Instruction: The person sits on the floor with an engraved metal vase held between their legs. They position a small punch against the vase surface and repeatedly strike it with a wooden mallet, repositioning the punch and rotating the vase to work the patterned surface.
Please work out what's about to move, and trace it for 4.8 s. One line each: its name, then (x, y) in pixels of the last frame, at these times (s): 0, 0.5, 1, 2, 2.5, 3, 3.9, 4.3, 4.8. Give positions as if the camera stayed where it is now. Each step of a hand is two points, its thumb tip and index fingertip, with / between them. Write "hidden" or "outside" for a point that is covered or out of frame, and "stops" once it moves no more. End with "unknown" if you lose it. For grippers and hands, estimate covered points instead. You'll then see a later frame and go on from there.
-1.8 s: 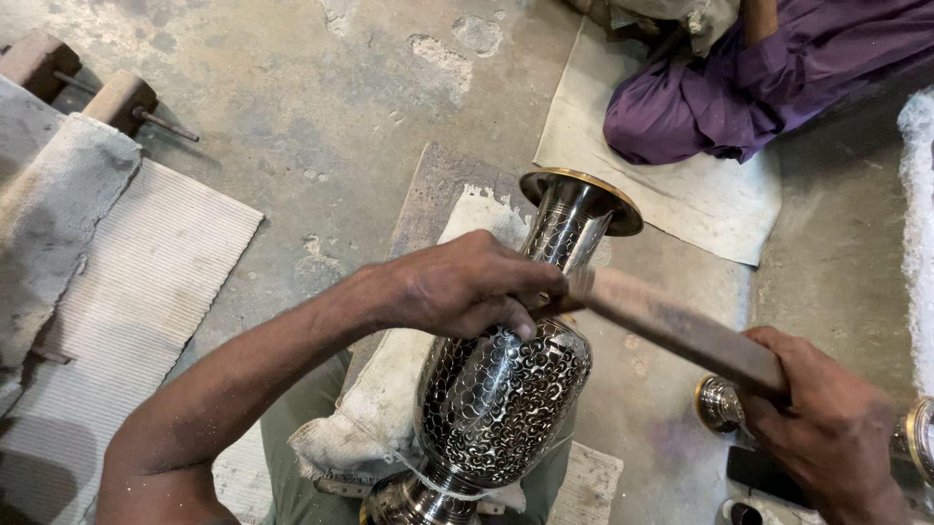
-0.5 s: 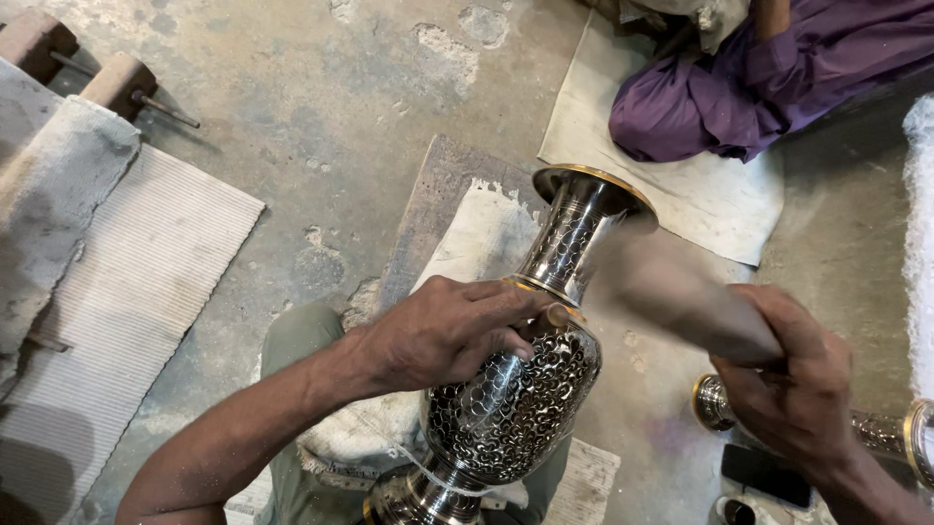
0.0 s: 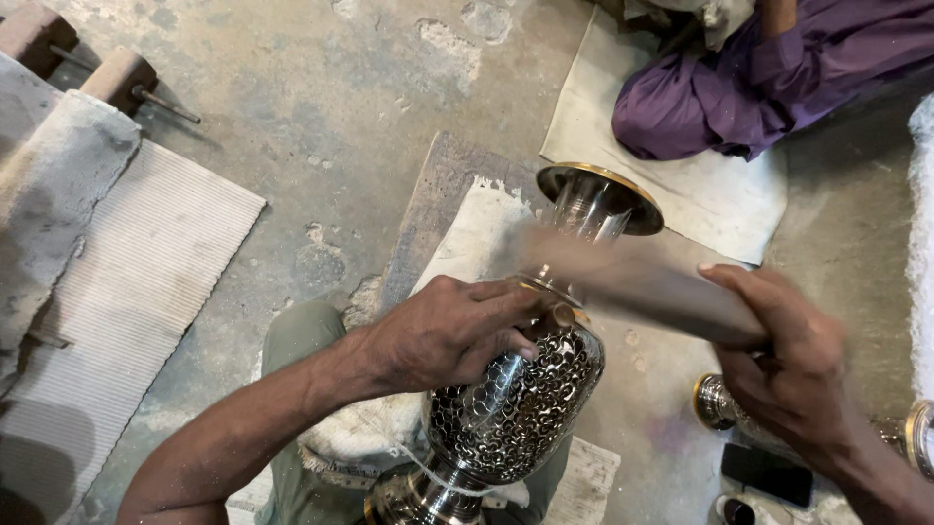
wooden mallet: (649, 289) (692, 290) (673, 319) (661, 287) (713, 239) (712, 289) (760, 256) (737, 249) (638, 317)
left hand: (520, 345)/(558, 299) (517, 352)/(565, 309) (509, 333)/(566, 315) (536, 348)/(558, 299) (527, 353)/(556, 293) (516, 347)/(567, 295) (524, 356)/(545, 304) (536, 351)/(574, 307) (533, 352)/(543, 339)
right hand: (716, 328)/(714, 276) (710, 322)/(724, 274) (715, 343)/(724, 287) (737, 334)/(746, 285) (710, 331)/(720, 296) (710, 333)/(736, 281) (716, 332)/(730, 311) (712, 371)/(743, 345) (750, 391)/(754, 326)

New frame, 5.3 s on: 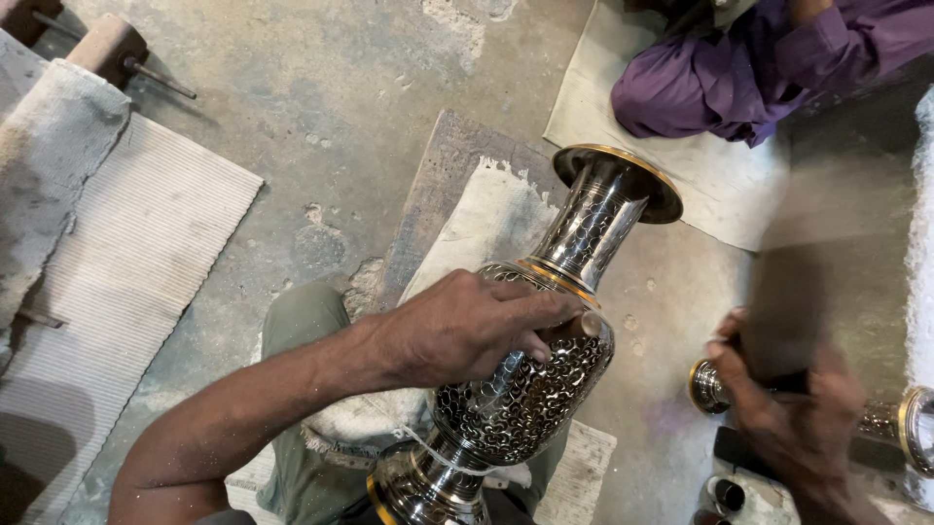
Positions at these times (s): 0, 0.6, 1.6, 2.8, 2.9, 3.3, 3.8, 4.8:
wooden mallet: (795, 277) (633, 314) (656, 296) (696, 280) (618, 306) (636, 298) (737, 257) (562, 286)
small metal punch: (578, 327) hidden (549, 317) (563, 322) (561, 321) (555, 318) (548, 314) (476, 186)
engraved metal vase: (527, 360) (527, 360) (527, 360) (527, 360) (527, 360) (527, 360) (527, 360) (484, 342)
left hand: (545, 351)/(583, 307) (516, 335)/(548, 344) (532, 344)/(556, 307) (507, 327)/(566, 292) (515, 329)/(568, 303) (518, 325)/(555, 326) (520, 337)/(546, 303) (490, 204)/(489, 176)
right hand: (715, 352)/(736, 323) (713, 353)/(721, 305) (739, 333)/(755, 281) (717, 335)/(744, 276) (735, 328)/(725, 274) (720, 324)/(715, 263) (707, 322)/(734, 276) (529, 359)/(552, 318)

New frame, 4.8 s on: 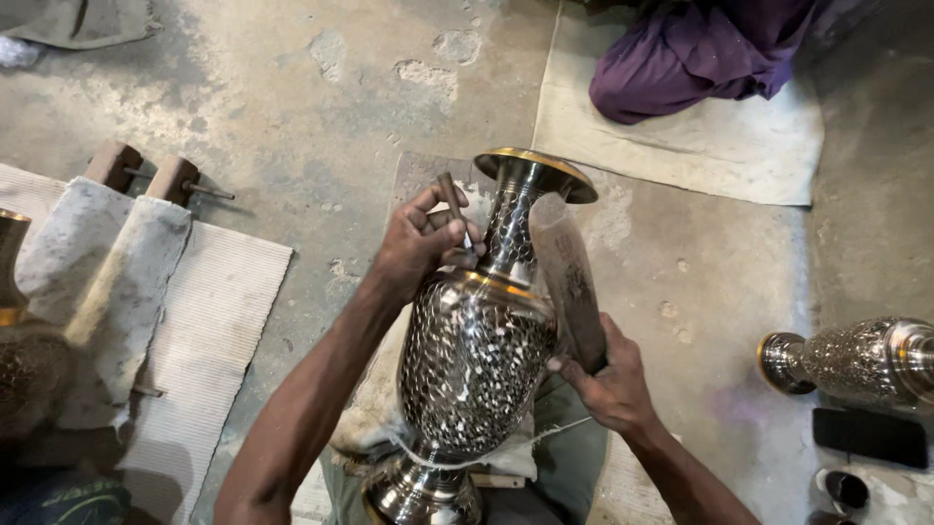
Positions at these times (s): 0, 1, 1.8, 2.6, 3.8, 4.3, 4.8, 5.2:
wooden mallet: (569, 284) (638, 283) (700, 292) (735, 292) (706, 331) (684, 346) (777, 287) (783, 327)
small metal punch: (455, 210) (557, 294) (559, 305) (568, 311) (587, 305) (589, 305) (558, 302) (577, 322)
left hand: (469, 222)/(468, 198) (539, 322)/(568, 286) (538, 341)/(558, 303) (545, 336)/(559, 312) (555, 329)/(565, 308) (561, 330)/(563, 306) (538, 335)/(565, 305) (552, 318)/(588, 312)
right hand: (551, 361)/(569, 318) (586, 361)/(601, 340) (637, 347)/(649, 331) (646, 355)/(658, 339) (675, 374)/(684, 364) (674, 373)/(686, 364) (681, 386)/(708, 359) (668, 389)/(693, 376)

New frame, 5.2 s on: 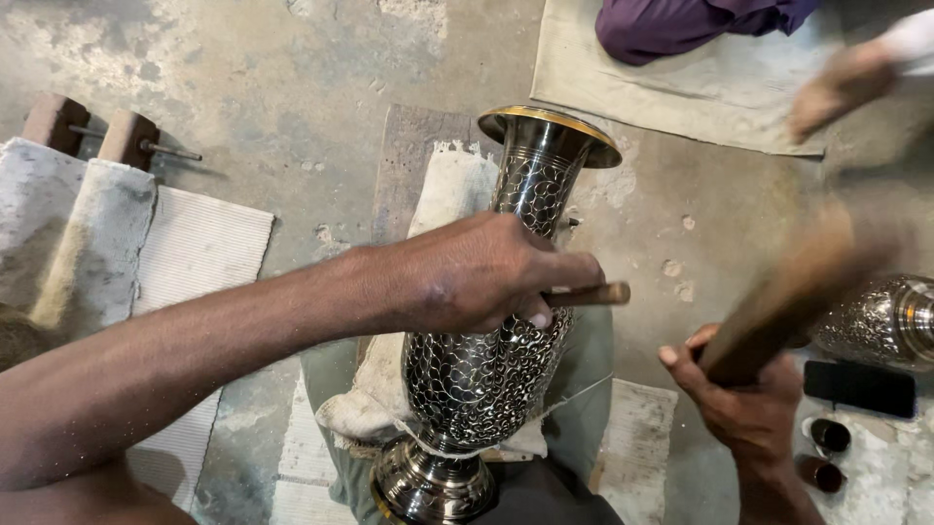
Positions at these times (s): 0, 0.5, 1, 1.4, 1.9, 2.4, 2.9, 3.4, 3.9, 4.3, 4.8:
wooden mallet: (795, 292) (706, 308) (824, 329) (739, 307) (736, 312) (713, 321) (658, 293) (706, 302) (802, 344) (711, 321) (742, 314)
small metal punch: (587, 296) (584, 299) (583, 298) (582, 301) (582, 300) (584, 298) (580, 298) (592, 271) (591, 292) stops
left hand: (560, 293)/(599, 286) (556, 316)/(580, 292) (552, 311)/(577, 287) (559, 316)/(592, 288) (560, 317)/(598, 294) (561, 316)/(595, 289) (559, 306)/(595, 284) (563, 300)/(603, 264) (560, 320)/(591, 287) (561, 311)/(595, 288) (563, 312)/(582, 290)
right hand: (671, 354)/(698, 341) (716, 331)/(729, 319) (710, 330)/(724, 331) (704, 327)/(717, 322) (705, 327)/(723, 321) (691, 331)/(710, 316) (681, 320)/(688, 307) (681, 329)/(705, 334) (694, 348)/(710, 332) (689, 351)/(708, 335) (698, 344)/(710, 335)

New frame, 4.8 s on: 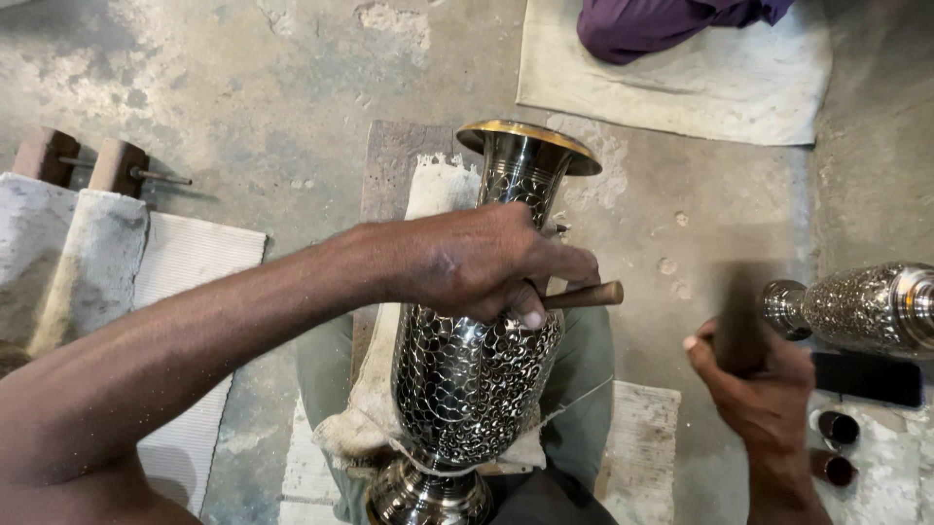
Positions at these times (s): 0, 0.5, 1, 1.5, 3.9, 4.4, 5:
wooden mallet: (740, 309) (729, 346) (821, 316) (765, 300) (754, 363) (728, 367) (718, 399)
left hand: (554, 320)/(573, 297) (557, 327)/(584, 298) (559, 324)/(590, 290) (560, 322)/(590, 286) unknown
right hand: (697, 342)/(709, 332) (682, 347)/(694, 337) (709, 335)/(723, 326) (697, 337)/(708, 329) (645, 396)/(658, 392) (634, 403)/(647, 398) (628, 409)/(645, 387)

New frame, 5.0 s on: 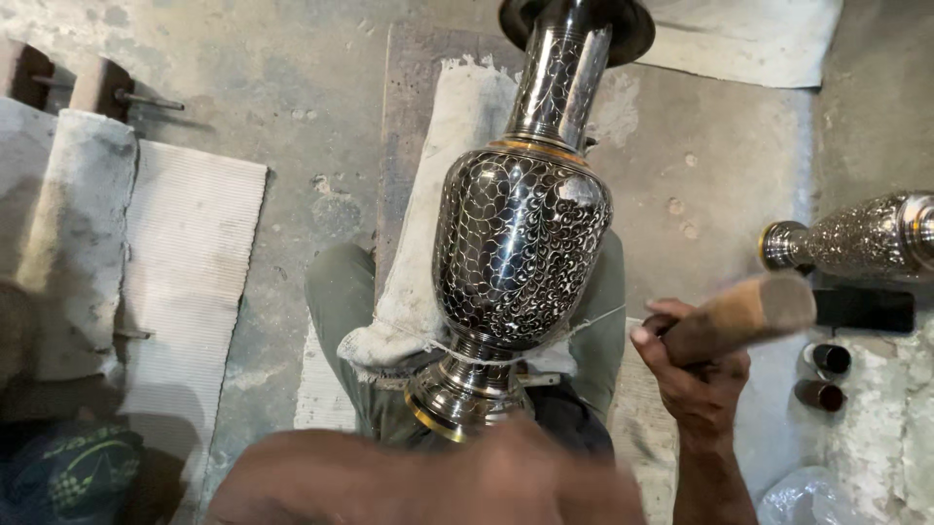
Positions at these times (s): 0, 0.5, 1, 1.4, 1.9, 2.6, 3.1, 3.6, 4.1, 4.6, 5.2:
wooden mallet: (734, 319) (804, 240) (859, 158) (830, 142) (666, 194) (764, 188) (888, 213) (675, 198) (809, 189) (708, 205) (751, 168)
small metal punch: hidden (542, 150) (542, 141) (572, 190) (563, 198) (585, 191) (580, 193) (567, 197) (585, 199) (571, 199) (579, 167)
left hand: outside/(607, 489) (553, 214)/(567, 126) (538, 191)/(554, 120) (553, 217)/(600, 173) (545, 216)/(597, 180) (548, 211)/(595, 180) (540, 216)/(592, 186) (548, 213)/(595, 188) (541, 215)/(594, 187) (523, 214)/(568, 192) (555, 198)/(596, 160)
right hand: (643, 336)/(660, 314) (703, 313)/(733, 290) (759, 278)/(816, 258) (755, 271)/(802, 245) (755, 246)/(777, 221) (750, 243)/(783, 214) (759, 253)/(791, 221) (746, 247)/(777, 200) (748, 241)/(771, 200) (761, 241)/(791, 198) (751, 240)/(787, 193)

